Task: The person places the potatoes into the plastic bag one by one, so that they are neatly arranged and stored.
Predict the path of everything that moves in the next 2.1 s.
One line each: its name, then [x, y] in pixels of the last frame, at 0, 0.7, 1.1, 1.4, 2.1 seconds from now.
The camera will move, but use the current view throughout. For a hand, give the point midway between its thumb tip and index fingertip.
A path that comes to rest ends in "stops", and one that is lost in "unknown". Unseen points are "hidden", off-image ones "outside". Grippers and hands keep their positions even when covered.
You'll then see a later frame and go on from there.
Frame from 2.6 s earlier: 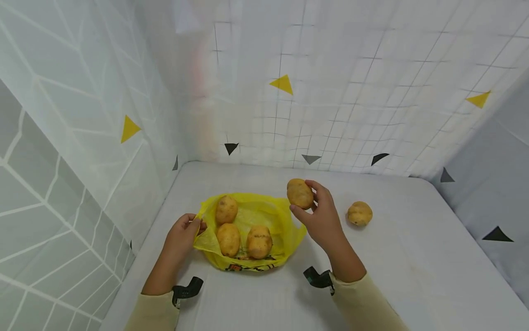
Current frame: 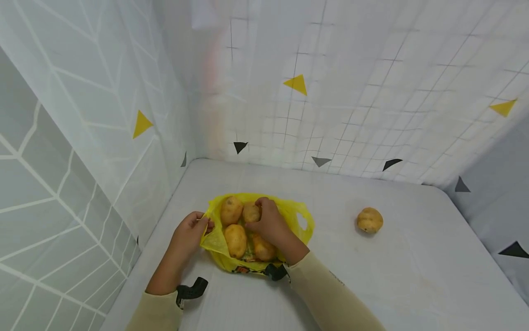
right hand: [255, 215] [256, 212] [256, 210] [260, 206] [281, 195]

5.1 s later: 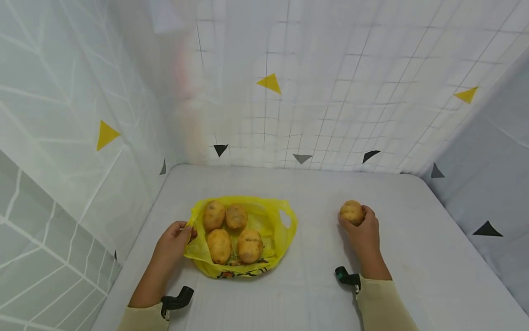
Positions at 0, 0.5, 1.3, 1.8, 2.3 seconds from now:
yellow-brown potato: [352, 213] [353, 211] [333, 200] [308, 191] [297, 187]
right hand: [359, 212] [360, 210] [340, 198] [316, 189] [304, 187]

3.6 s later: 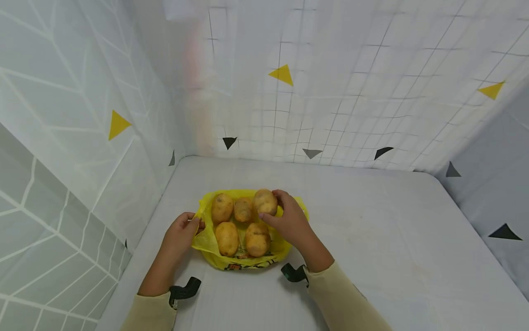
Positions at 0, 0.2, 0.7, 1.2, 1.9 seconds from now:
right hand: [272, 202] [273, 205] [274, 208] [273, 208] [283, 199]

